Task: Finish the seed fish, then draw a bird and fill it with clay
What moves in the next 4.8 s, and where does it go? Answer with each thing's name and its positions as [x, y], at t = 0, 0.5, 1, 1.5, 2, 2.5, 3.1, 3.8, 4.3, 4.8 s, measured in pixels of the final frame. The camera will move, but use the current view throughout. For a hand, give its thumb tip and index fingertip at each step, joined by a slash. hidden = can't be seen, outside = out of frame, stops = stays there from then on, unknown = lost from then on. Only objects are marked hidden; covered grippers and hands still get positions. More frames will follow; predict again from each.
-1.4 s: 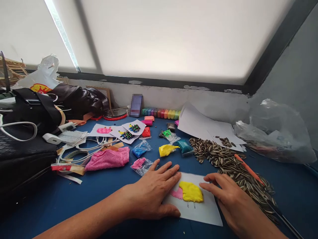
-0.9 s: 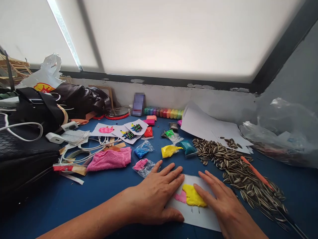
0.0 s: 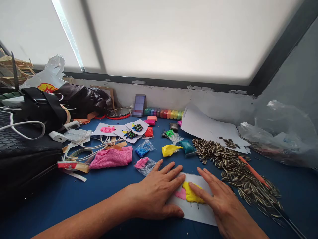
bag of bright green clay: [172, 135] [172, 135] [172, 135] [172, 135] [172, 135] [172, 135] [172, 135] [172, 135] [169, 133] [166, 131]
left hand: [186, 219]/[188, 178] [186, 219]/[188, 176] [178, 174]/[185, 175] [178, 178]/[180, 182] [175, 172]/[177, 177] [164, 159]/[170, 151] [166, 160]/[167, 159] [165, 155]/[169, 143] unknown
right hand: [211, 199]/[187, 184] [208, 197]/[186, 182] [205, 199]/[185, 184] [208, 210]/[185, 194] [213, 201]/[194, 186] [207, 196]/[202, 196] [209, 192]/[203, 191] stops

